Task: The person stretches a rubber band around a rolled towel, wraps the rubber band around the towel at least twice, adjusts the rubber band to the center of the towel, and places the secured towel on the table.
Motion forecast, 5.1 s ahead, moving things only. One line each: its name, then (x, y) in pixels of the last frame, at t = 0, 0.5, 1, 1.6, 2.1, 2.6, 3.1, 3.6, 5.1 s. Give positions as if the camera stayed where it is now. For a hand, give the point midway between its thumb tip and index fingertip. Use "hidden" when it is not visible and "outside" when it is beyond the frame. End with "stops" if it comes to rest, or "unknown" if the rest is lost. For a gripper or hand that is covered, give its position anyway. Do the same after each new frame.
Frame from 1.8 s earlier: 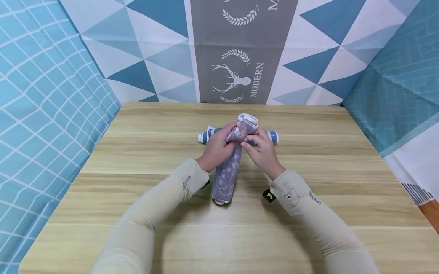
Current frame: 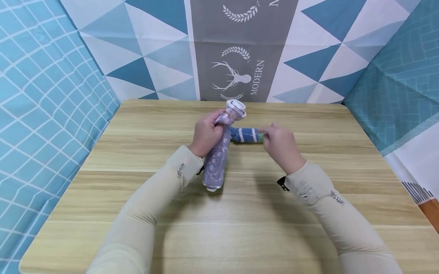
rolled purple patterned towel: (220, 146) (222, 150) (224, 151) (221, 149) (218, 147) (217, 151) (224, 159) (228, 163) (240, 154)
thin yellow rubber band: (247, 126) (245, 135) (244, 129) (244, 134) (245, 127) (253, 127) (251, 137) (253, 141) (248, 127)
left hand: (220, 116) (226, 120) (230, 121) (226, 118) (220, 115) (222, 120) (237, 132) (240, 139) (238, 126)
right hand: (261, 131) (248, 153) (248, 141) (250, 154) (256, 141) (267, 126) (250, 138) (253, 143) (247, 127)

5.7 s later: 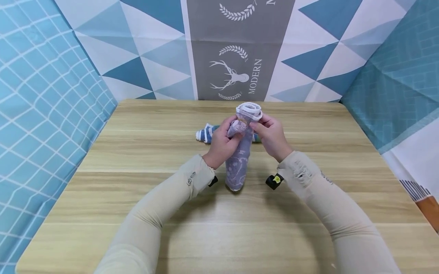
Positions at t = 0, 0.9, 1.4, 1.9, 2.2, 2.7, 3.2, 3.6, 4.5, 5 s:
rolled purple patterned towel: (241, 149) (260, 141) (249, 142) (247, 150) (249, 151) (253, 155) (253, 156) (253, 156) (244, 152) (245, 154)
thin yellow rubber band: (245, 123) (253, 121) (237, 124) (228, 136) (234, 136) (241, 141) (244, 142) (245, 141) (235, 133) (236, 136)
left hand: (238, 124) (254, 114) (235, 121) (220, 135) (224, 135) (235, 134) (240, 136) (240, 136) (222, 128) (225, 129)
right hand: (246, 118) (251, 115) (247, 139) (251, 154) (241, 141) (241, 141) (245, 143) (243, 141) (243, 155) (236, 149)

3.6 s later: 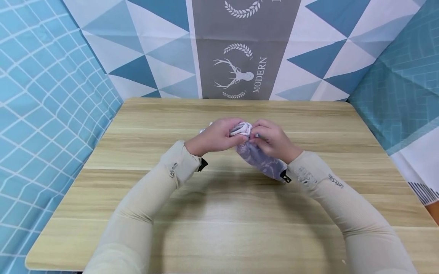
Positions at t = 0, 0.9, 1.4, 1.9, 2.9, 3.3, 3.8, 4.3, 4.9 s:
rolled purple patterned towel: (257, 155) (248, 151) (248, 153) (241, 137) (244, 144) (250, 147) (249, 147) (251, 155) (253, 162)
thin yellow rubber band: (248, 140) (239, 131) (240, 135) (236, 136) (236, 131) (240, 127) (240, 129) (239, 129) (241, 134)
left hand: (243, 134) (226, 127) (229, 127) (233, 122) (228, 123) (235, 117) (231, 127) (232, 124) (236, 125)
right hand: (246, 139) (246, 153) (239, 147) (231, 155) (241, 151) (246, 142) (244, 136) (237, 126) (241, 134)

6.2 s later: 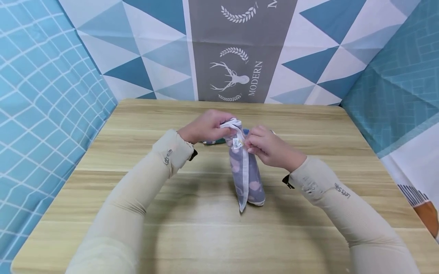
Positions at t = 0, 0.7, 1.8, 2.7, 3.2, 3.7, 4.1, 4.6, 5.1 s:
rolled purple patterned towel: (244, 164) (244, 165) (242, 160) (248, 163) (245, 168) (240, 129) (228, 140) (241, 152) (242, 158)
thin yellow rubber band: (242, 139) (234, 136) (233, 133) (231, 137) (231, 136) (232, 138) (232, 139) (239, 143) (233, 139)
left hand: (230, 131) (228, 126) (228, 126) (227, 133) (229, 127) (234, 122) (215, 113) (227, 134) (226, 128)
right hand: (245, 149) (232, 138) (235, 133) (233, 138) (233, 156) (222, 143) (228, 152) (250, 150) (234, 142)

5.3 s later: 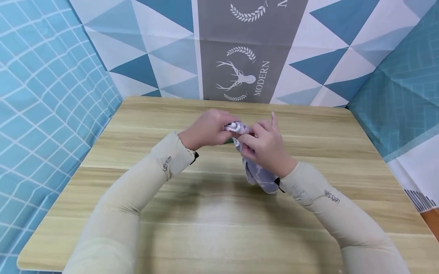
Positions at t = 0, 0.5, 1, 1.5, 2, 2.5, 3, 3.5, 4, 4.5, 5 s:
rolled purple patterned towel: (250, 161) (253, 169) (250, 171) (253, 169) (253, 165) (253, 166) (251, 166) (254, 180) (260, 164) (254, 165) (255, 173)
thin yellow rubber band: (239, 137) (242, 141) (246, 151) (249, 150) (248, 147) (248, 147) (246, 152) (249, 158) (249, 141) (241, 142) (241, 146)
left hand: (233, 128) (233, 131) (239, 139) (240, 136) (238, 141) (239, 141) (236, 143) (237, 140) (235, 133) (236, 137) (235, 141)
right hand: (240, 142) (252, 144) (246, 143) (248, 141) (247, 139) (249, 138) (252, 149) (259, 165) (251, 151) (242, 147) (240, 145)

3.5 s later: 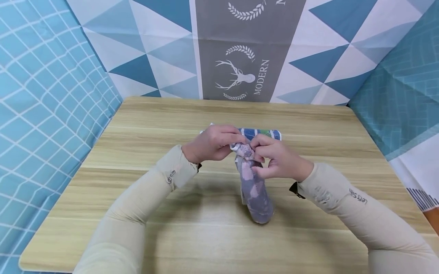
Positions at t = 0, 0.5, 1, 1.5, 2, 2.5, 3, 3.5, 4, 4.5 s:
rolled purple patterned towel: (252, 180) (259, 164) (252, 165) (254, 173) (254, 175) (241, 150) (245, 161) (246, 157) (239, 159) (239, 158)
thin yellow rubber band: (248, 158) (247, 141) (239, 142) (239, 146) (240, 147) (242, 150) (244, 153) (242, 150) (234, 152) (234, 151)
left hand: (235, 140) (233, 133) (235, 137) (234, 141) (233, 135) (219, 122) (231, 134) stops
right hand: (257, 165) (249, 151) (241, 147) (238, 145) (236, 164) (252, 167) (250, 162) (243, 152) (236, 152) (240, 146)

